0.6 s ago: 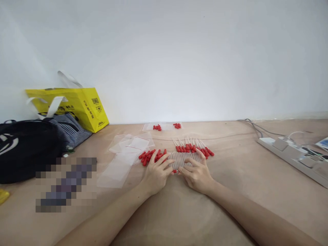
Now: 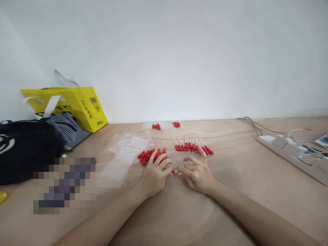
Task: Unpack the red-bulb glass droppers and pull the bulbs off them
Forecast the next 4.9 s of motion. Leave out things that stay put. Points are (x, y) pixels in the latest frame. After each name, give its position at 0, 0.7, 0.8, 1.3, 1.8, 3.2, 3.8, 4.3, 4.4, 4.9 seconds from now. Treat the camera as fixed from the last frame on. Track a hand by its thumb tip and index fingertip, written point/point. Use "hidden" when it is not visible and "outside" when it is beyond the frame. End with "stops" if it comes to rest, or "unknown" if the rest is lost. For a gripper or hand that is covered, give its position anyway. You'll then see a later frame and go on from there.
glass dropper tube: (179, 172) (189, 156) (188, 156) (174, 157) (177, 161) hidden hidden hidden hidden hidden
red rubber bulb: (173, 172) (160, 156) (159, 154) (142, 148) (151, 148) hidden hidden hidden hidden hidden
glass dropper tube: hidden hidden hidden hidden (177, 142) hidden (181, 156) (182, 165) (183, 165) (180, 168)
red rubber bulb: hidden hidden hidden hidden (177, 148) hidden (169, 165) (169, 168) (170, 168) (173, 168)
left hand: (168, 171)/(171, 173) (159, 162)/(164, 158) (157, 160)/(162, 154) (142, 151)/(140, 148) (151, 150)/(150, 148) unknown
right hand: (181, 171)/(181, 174) (193, 159)/(187, 158) (192, 161)/(186, 158) (177, 158)/(175, 156) (179, 161)/(180, 161) (197, 178)/(195, 155) (200, 172)/(200, 147) (194, 173)/(195, 149) (189, 175)/(187, 157) (183, 167)/(181, 168)

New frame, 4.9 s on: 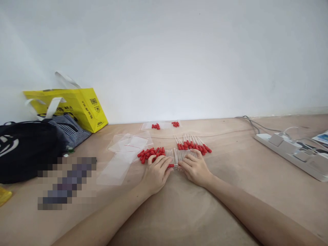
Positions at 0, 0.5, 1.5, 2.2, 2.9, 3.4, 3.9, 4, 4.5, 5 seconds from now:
glass dropper tube: (178, 165) (180, 168) (189, 155) (186, 159) hidden hidden hidden hidden hidden hidden
red rubber bulb: (171, 165) (174, 168) (164, 163) (152, 144) hidden hidden hidden hidden hidden hidden
glass dropper tube: hidden hidden (176, 140) (176, 140) (174, 133) (173, 128) (180, 163) (179, 162) (177, 165) (178, 167)
red rubber bulb: hidden hidden (179, 147) (179, 147) (174, 141) (171, 137) (171, 164) (171, 164) (171, 165) (173, 167)
left hand: (171, 168)/(173, 163) (171, 168)/(175, 169) (164, 164)/(166, 162) (151, 146)/(150, 145) (181, 144)/(177, 143) (172, 140)/(169, 141) (170, 165)/(167, 167) (170, 165)/(168, 167) (170, 165)/(175, 163) (171, 165)/(175, 166)
right hand: (181, 165)/(179, 166) (181, 167)/(177, 167) (192, 156)/(186, 153) (185, 160)/(185, 158) (192, 158)/(194, 158) (195, 155)/(195, 156) (185, 163)/(182, 157) (183, 164)/(179, 160) (181, 164)/(176, 164) (181, 165)/(179, 168)

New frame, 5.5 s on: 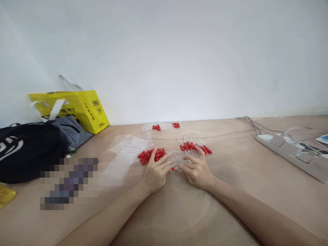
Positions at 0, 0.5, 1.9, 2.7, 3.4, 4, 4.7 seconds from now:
glass dropper tube: (177, 169) (192, 158) hidden hidden hidden hidden hidden
red rubber bulb: (173, 169) (167, 162) hidden hidden hidden hidden hidden
glass dropper tube: hidden hidden (190, 141) (177, 145) (178, 156) (181, 165) (181, 170)
red rubber bulb: hidden hidden (193, 146) (182, 152) (170, 164) (174, 164) (176, 170)
left hand: (169, 167)/(175, 168) (164, 163)/(168, 160) (170, 174)/(171, 172) (172, 164)/(176, 165) (174, 165)/(173, 164) (175, 166)/(177, 161) (174, 170)/(178, 172)
right hand: (181, 168)/(181, 169) (194, 156)/(189, 154) (192, 148)/(194, 151) (185, 154)/(187, 158) (187, 164)/(185, 152) (186, 163)/(179, 162) (183, 168)/(180, 169)

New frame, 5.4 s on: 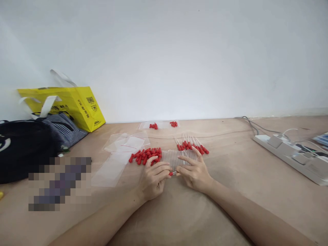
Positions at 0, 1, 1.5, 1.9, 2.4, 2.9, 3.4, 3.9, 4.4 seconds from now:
glass dropper tube: (176, 173) (190, 150) (190, 157) hidden hidden hidden hidden hidden hidden
red rubber bulb: (170, 174) (148, 153) (132, 157) (130, 159) stops
glass dropper tube: hidden hidden hidden hidden (201, 145) (199, 143) (173, 146) (175, 160) (176, 163)
red rubber bulb: hidden hidden hidden hidden (206, 150) (203, 148) (178, 159) (164, 160) (170, 164)
left hand: (168, 173)/(172, 178) (147, 155)/(150, 150) (132, 153)/(128, 147) (124, 150)/(126, 148) (159, 167)/(162, 163) (164, 169)/(165, 170) (177, 155)/(178, 164) (163, 161)/(164, 160) (169, 165)/(173, 160)
right hand: (179, 172)/(177, 173) (194, 153)/(191, 151) (195, 158)/(187, 153) (199, 152)/(196, 148) (206, 149)/(207, 150) (203, 149)/(206, 154) (178, 163)/(179, 166) (187, 163)/(183, 154) (180, 165)/(172, 162)

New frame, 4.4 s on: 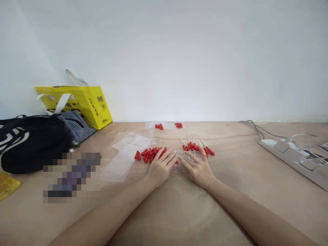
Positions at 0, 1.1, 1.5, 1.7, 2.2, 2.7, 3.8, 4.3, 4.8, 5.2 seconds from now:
glass dropper tube: (182, 162) (182, 168) (195, 153) (199, 149) (199, 156) (201, 159) hidden hidden hidden hidden
red rubber bulb: (176, 162) (177, 167) (167, 155) (161, 150) (144, 148) (141, 151) hidden hidden hidden hidden
glass dropper tube: hidden hidden hidden hidden hidden hidden (202, 144) (182, 148) (183, 160) (183, 162)
red rubber bulb: hidden hidden hidden hidden hidden hidden (207, 150) (180, 162) (176, 162) (177, 162)
left hand: (175, 163)/(179, 159) (175, 166)/(179, 166) (164, 159)/(168, 158) (160, 155)/(165, 150) (143, 150)/(143, 146) (147, 149)/(143, 145) (175, 164)/(175, 166) (179, 161)/(181, 164) (177, 162)/(176, 163) (178, 162)/(180, 159)
right hand: (186, 164)/(178, 160) (184, 167)/(182, 169) (200, 155)/(196, 154) (203, 154)/(198, 151) (203, 156)/(197, 155) (203, 153)/(202, 156) (202, 150)/(202, 153) (182, 167)/(181, 169) (189, 161)/(183, 154) (191, 161)/(183, 159)

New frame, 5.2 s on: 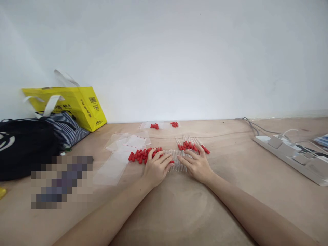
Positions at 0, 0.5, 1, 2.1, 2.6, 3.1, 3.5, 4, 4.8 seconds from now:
glass dropper tube: (178, 162) (179, 164) (179, 167) (197, 155) (200, 158) hidden hidden hidden hidden
red rubber bulb: (172, 162) (173, 164) (174, 167) (134, 146) (132, 153) hidden hidden hidden hidden
glass dropper with red bulb: hidden hidden hidden hidden hidden (204, 146) (202, 146) (170, 152) (176, 161)
left hand: (173, 162)/(175, 159) (173, 163)/(176, 164) (171, 164)/(175, 166) (135, 148)/(135, 146) (139, 147)/(139, 149) (159, 157)/(160, 160) (160, 157)/(161, 160) (172, 160)/(173, 157) (173, 162)/(175, 157)
right hand: (185, 161)/(178, 159) (182, 163)/(179, 165) (183, 165)/(181, 166) (202, 157)/(195, 156) (202, 151)/(200, 155) (206, 148)/(209, 150) (206, 147)/(206, 149) (176, 166)/(177, 167) (183, 160)/(180, 160)

